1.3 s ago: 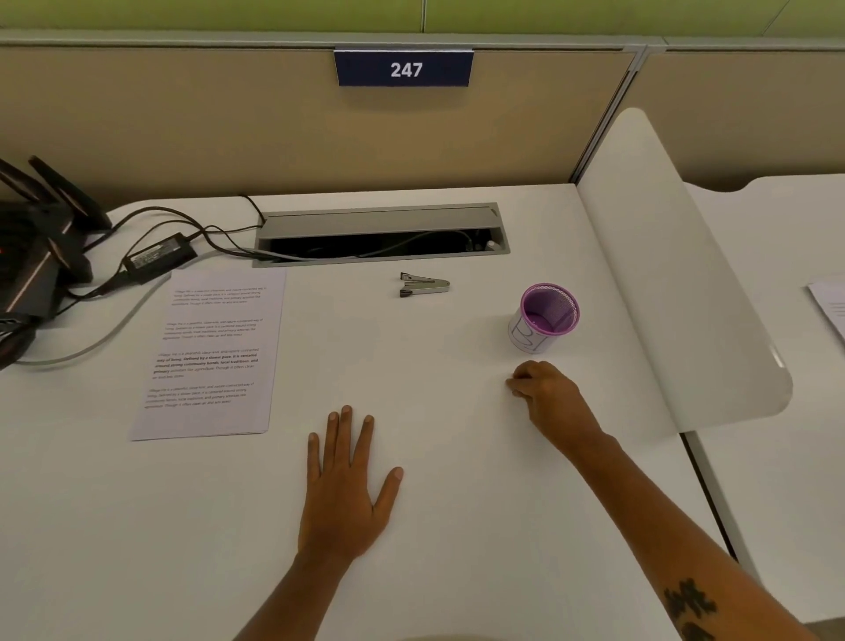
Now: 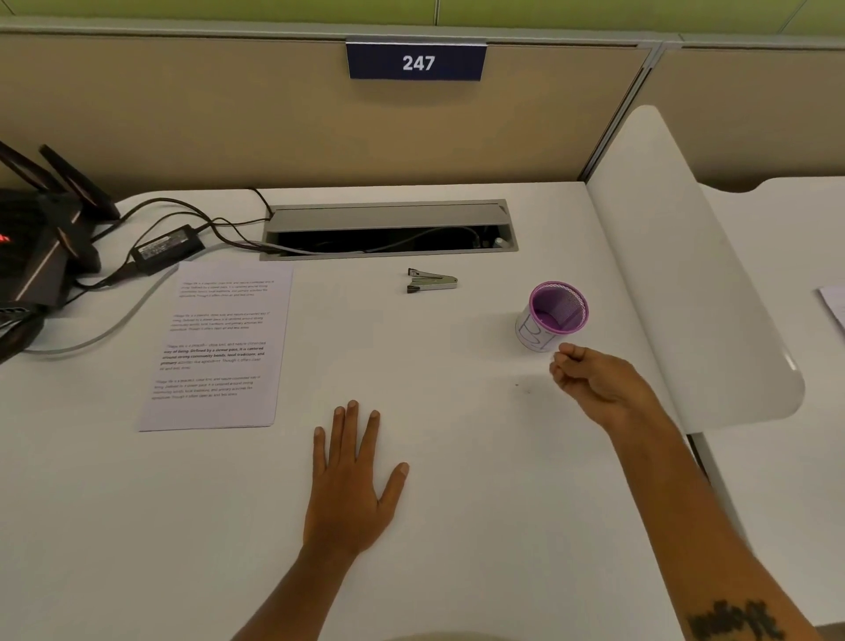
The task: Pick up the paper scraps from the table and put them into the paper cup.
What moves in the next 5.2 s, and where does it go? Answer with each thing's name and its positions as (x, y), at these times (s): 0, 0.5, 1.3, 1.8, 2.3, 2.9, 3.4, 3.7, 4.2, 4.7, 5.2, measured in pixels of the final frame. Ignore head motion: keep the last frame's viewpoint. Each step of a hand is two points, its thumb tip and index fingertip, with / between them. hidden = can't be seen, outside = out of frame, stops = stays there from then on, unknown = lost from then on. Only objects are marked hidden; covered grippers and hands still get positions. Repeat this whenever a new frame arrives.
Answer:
tiny paper scrap: (556, 354) (558, 303) hidden hidden hidden hidden hidden hidden hidden hidden hidden
tiny paper scrap: (518, 385) (518, 385) (518, 385) (518, 385) (518, 385) (510, 382) (510, 382) (537, 355) (567, 304) hidden hidden
right hand: (557, 362)/(559, 349) (565, 306)/(570, 296) (548, 376)/(552, 363) (497, 412)/(532, 385) (515, 394)/(521, 384) (522, 387)/(519, 388) (530, 396)/(522, 392) (560, 378)/(549, 379) (583, 308)/(576, 314) (564, 337)/(563, 334) (519, 387)/(521, 386)

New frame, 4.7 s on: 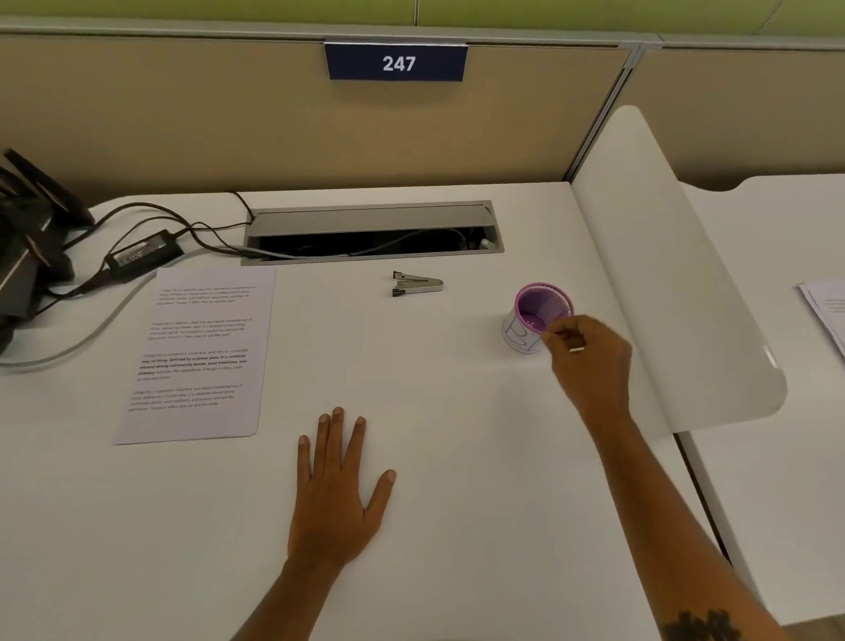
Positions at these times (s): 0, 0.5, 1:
right hand: (549, 339)/(549, 336) (507, 389)/(508, 388) (515, 403)/(507, 398)

